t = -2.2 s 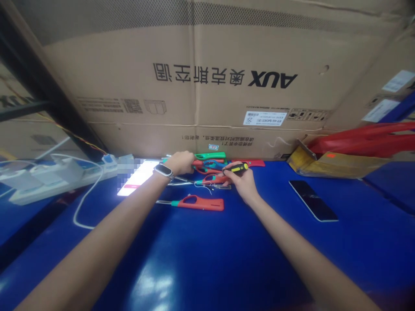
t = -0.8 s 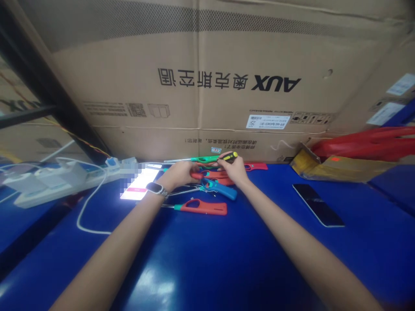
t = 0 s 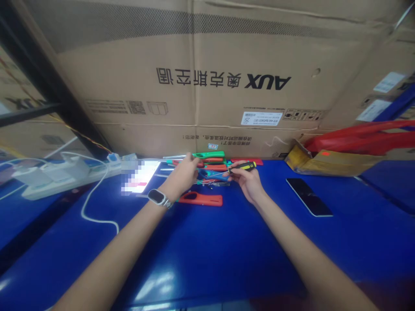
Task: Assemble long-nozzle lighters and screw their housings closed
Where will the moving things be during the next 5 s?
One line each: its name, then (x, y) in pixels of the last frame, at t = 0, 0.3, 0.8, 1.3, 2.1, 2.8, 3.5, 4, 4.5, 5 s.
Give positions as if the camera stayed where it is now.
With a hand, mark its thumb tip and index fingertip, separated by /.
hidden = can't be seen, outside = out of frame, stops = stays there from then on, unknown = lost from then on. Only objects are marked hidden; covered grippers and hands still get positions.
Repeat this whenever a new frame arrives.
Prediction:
black and yellow screwdriver: (238, 168) (235, 170) (233, 170) (232, 170) (225, 170) (229, 167) (231, 167) (228, 168) (223, 169) (216, 168)
orange long-nozzle lighter: (199, 163) (191, 164) stops
left hand: (195, 171)/(201, 165) (199, 187)/(205, 180) (203, 185)/(204, 187) (209, 208)/(211, 191) (200, 203)/(198, 198) (210, 199)/(209, 189) (211, 191)/(211, 192) (209, 202)/(207, 194) (209, 201)/(207, 195) (214, 187)/(211, 185)
right hand: (231, 169)/(235, 166) (227, 173)/(230, 170) (224, 171)/(227, 170) (222, 171)/(225, 172) (215, 175)/(219, 174) (218, 170)/(221, 171) (220, 169)/(222, 171) (217, 172)/(222, 172) (213, 175)/(216, 173) (204, 174)/(217, 176)

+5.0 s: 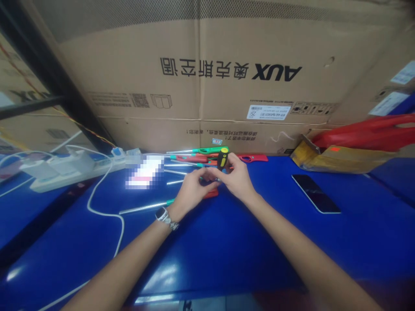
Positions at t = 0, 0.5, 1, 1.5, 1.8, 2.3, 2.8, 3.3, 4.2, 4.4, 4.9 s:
black and yellow screwdriver: (221, 162) (223, 163) (220, 162) (221, 162) (222, 163) (222, 163) (223, 165) (222, 164) (226, 161) (231, 168) (227, 176)
left hand: (219, 182)/(215, 179) (218, 181)/(222, 183) (220, 179)/(221, 181) (221, 178)/(217, 178) (220, 180)/(224, 183) (220, 179)/(221, 181) (218, 192)/(218, 182) (213, 195)/(211, 190) (212, 196)/(210, 190) (206, 200)/(205, 188) (209, 195)/(213, 190)
right hand: (209, 168)/(222, 171) (217, 170)/(214, 168) (211, 169)/(215, 167) (212, 168)/(222, 171) (217, 173)/(211, 168) (213, 170)/(217, 168) (214, 174)/(219, 171) (210, 172)/(213, 171) (216, 164)/(224, 167) (222, 169)/(230, 175) (224, 176)/(231, 175)

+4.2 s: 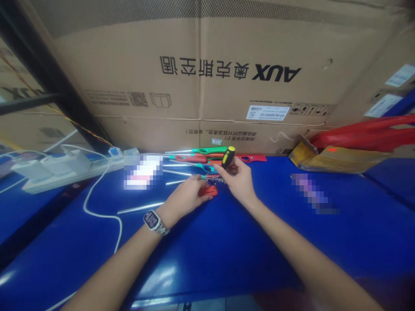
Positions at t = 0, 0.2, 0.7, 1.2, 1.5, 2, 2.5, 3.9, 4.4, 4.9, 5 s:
black and yellow screwdriver: (226, 161) (231, 168) (227, 176) (213, 211) (213, 211) (195, 243) (209, 220) stops
orange long-nozzle lighter: (203, 193) (200, 194) (211, 193) (216, 184) (211, 176) (185, 177) (189, 174) (211, 155) stops
lighter ignition assembly with wires and metal tube: hidden hidden hidden hidden hidden (219, 180) (219, 180) (205, 179) (211, 179) (217, 180) (218, 179)
left hand: (212, 196)/(210, 190) (205, 201)/(205, 188) (209, 196)/(213, 191) (217, 189)/(219, 175) (202, 163)/(192, 166) (185, 153)/(188, 160) (192, 151)/(196, 157) (197, 180)/(199, 182) (203, 179)/(205, 182) (220, 181)/(220, 174) (219, 181)/(219, 175)
right hand: (216, 164)/(225, 167) (223, 169)/(230, 175) (224, 176)/(231, 175) (221, 177)/(224, 193) (221, 172)/(220, 193) (192, 244)/(201, 210) (203, 199)/(209, 202) (213, 181)/(215, 181) (218, 185)/(217, 184) (216, 177)/(219, 183) (219, 178)/(222, 182)

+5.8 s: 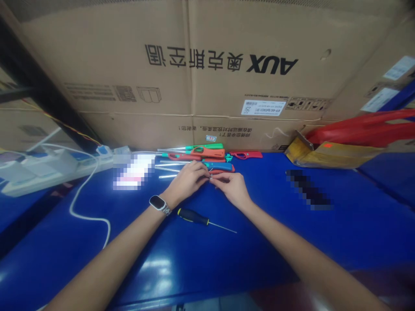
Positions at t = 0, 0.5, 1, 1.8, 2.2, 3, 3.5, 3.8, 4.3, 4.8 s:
red lighter housing half: (248, 155) (248, 155) (248, 155) (245, 155) (246, 160) (197, 188) (198, 192) (199, 192) (208, 193) (206, 189)
red lighter housing half: hidden hidden hidden hidden hidden (199, 185) (196, 185) (197, 182) (204, 161) (199, 159)
left hand: (209, 179)/(210, 178) (209, 178)/(210, 178) (209, 179)/(207, 178) (227, 156)/(229, 157) (233, 155)/(238, 152) (199, 193)/(199, 185) (194, 197)/(196, 184) (195, 195)/(196, 178) (192, 187)/(191, 169) (193, 197)/(192, 189)
right hand: (211, 180)/(209, 179) (211, 178)/(208, 180) (210, 179)/(206, 181) (253, 161)/(246, 151) (250, 163)/(246, 159) (206, 193)/(201, 184) (206, 187)/(200, 185) (209, 183)/(202, 180) (211, 163)/(205, 162) (208, 160)/(202, 156)

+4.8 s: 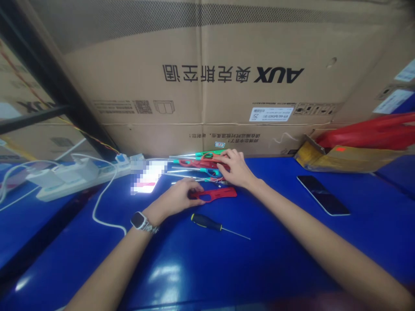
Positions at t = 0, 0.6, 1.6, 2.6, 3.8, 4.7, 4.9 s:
red lighter housing half: (210, 164) (220, 165) stops
lighter ignition assembly with wires and metal tube: (221, 182) (221, 182) (217, 184) (213, 179) (210, 185) (208, 184) (208, 188)
left hand: (206, 202)/(204, 194) (213, 177)/(214, 178) (201, 181)/(201, 180) (209, 168)/(206, 169) (193, 189)/(197, 180) (190, 188)/(188, 187) (192, 188)/(191, 188)
right hand: (219, 165)/(213, 161) (240, 174)/(236, 175) (237, 167)/(236, 168) (224, 184)/(227, 182) (226, 184)/(224, 181) (224, 192)/(223, 191) (222, 194)/(221, 193)

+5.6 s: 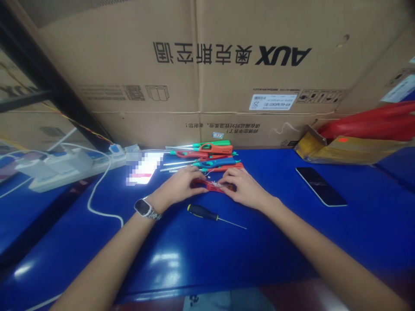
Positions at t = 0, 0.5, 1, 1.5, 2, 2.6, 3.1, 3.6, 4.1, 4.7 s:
lighter ignition assembly with wires and metal tube: (211, 182) (209, 181) (202, 176) (209, 176) (209, 178) (208, 179) (209, 183) (207, 183) (211, 183) (211, 182)
left hand: (207, 190)/(208, 183) (199, 178)/(199, 176) (191, 172)/(193, 173) (200, 163)/(202, 158) (205, 177)/(207, 175) (207, 180)/(204, 183) (203, 184)/(205, 182) (204, 184)/(205, 186) stops
right hand: (220, 188)/(217, 187) (219, 181)/(217, 180) (212, 174)/(212, 175) (224, 164)/(222, 163) (216, 179)/(215, 176) (214, 182)/(212, 180) (214, 186)/(215, 187) (211, 187)/(210, 188) (216, 188)/(215, 189) (217, 190)/(214, 187)

